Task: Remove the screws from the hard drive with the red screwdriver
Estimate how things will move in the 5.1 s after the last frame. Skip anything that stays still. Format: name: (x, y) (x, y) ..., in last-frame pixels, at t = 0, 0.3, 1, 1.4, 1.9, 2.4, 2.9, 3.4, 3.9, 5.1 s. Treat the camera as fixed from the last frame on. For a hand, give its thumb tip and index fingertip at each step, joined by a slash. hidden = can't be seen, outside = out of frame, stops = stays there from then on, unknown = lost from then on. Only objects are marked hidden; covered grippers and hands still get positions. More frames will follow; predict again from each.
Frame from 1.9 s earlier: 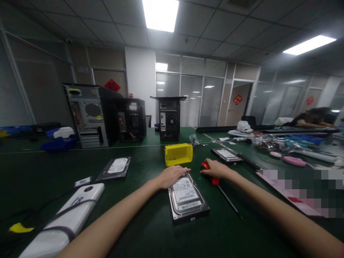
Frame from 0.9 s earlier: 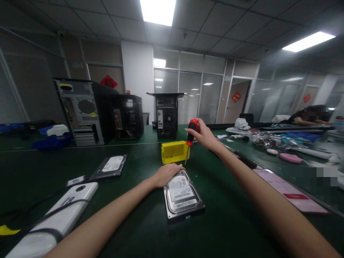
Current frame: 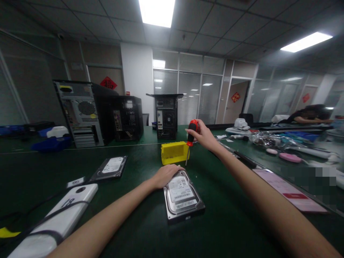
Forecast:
red and black screwdriver: (190, 139) (189, 140) (189, 139) (190, 138) (205, 157) (212, 174) hidden hidden hidden hidden
right hand: (187, 131)/(191, 124) (186, 132)/(190, 125) (186, 131)/(190, 124) (188, 128)/(193, 122) (194, 151)/(193, 146) (199, 171)/(195, 163) (192, 171)/(188, 173) (186, 165)/(184, 167) (187, 169)/(183, 170) (188, 170)/(183, 171)

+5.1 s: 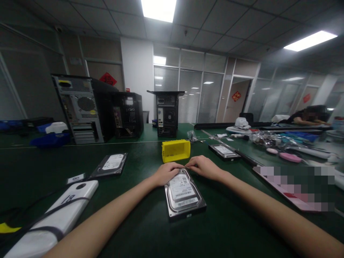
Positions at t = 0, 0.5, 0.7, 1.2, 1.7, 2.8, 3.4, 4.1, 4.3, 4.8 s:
red and black screwdriver: hidden hidden hidden hidden hidden (217, 171) (205, 149) (192, 138) stops
right hand: (189, 168)/(184, 169) (188, 168)/(184, 169) (188, 168)/(184, 169) (188, 169)/(183, 169) (189, 168)/(183, 166) (201, 162)/(205, 157) (203, 145)/(201, 141) (191, 135)/(193, 128) stops

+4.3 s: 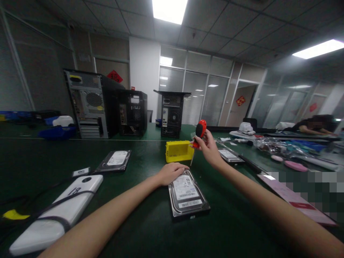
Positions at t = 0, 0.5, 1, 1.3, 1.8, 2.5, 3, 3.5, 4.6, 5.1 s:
red and black screwdriver: (197, 140) (196, 140) (196, 140) (196, 139) (194, 140) (192, 140) (189, 139) (190, 140) stops
right hand: (196, 137)/(198, 130) (196, 137)/(198, 130) (195, 137)/(197, 131) (196, 137)/(198, 130) (194, 138)/(195, 129) (187, 137)/(191, 133) (183, 137)/(185, 132) (187, 130)/(187, 130) (190, 124)/(192, 123) (186, 124)/(191, 119)

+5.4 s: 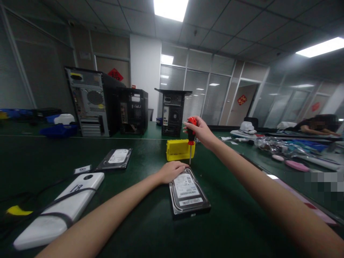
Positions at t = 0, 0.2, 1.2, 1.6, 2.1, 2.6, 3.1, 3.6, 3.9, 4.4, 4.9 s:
red and black screwdriver: (191, 138) (191, 138) (195, 138) (194, 138) (194, 139) (193, 139) (194, 138) (194, 138) (193, 138) (193, 138) (206, 133)
right hand: (185, 124)/(188, 120) (183, 126)/(188, 120) (190, 122)/(193, 120) (191, 119)/(190, 121) (189, 121)/(193, 123) (193, 117)/(188, 121) (187, 120)/(192, 121) (190, 121)/(190, 121) (187, 122)/(191, 121) (189, 122)/(188, 120) (207, 113)/(209, 114)

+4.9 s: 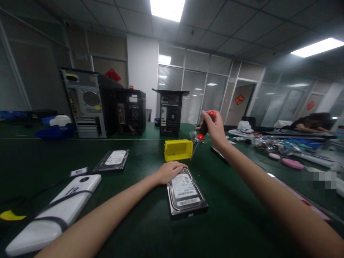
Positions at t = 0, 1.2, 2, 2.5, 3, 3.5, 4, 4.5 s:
red and black screwdriver: (203, 133) (220, 189) stops
right hand: (204, 113)/(206, 114) (197, 172)/(197, 172) (199, 174)/(199, 175) (197, 180)/(200, 178) (195, 181)/(192, 179) (197, 179)/(192, 179) (200, 177)/(194, 176) (201, 180)/(194, 178)

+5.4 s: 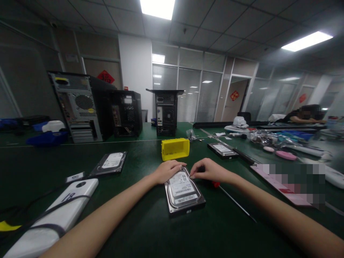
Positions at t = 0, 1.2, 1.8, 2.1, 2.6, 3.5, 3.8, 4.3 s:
right hand: (193, 178)/(190, 178) (194, 177)/(191, 178) (194, 178)/(191, 179) (195, 179)/(192, 179) (195, 179)/(191, 180) (199, 178)/(189, 180) (197, 173)/(191, 175) (203, 183)/(208, 178)

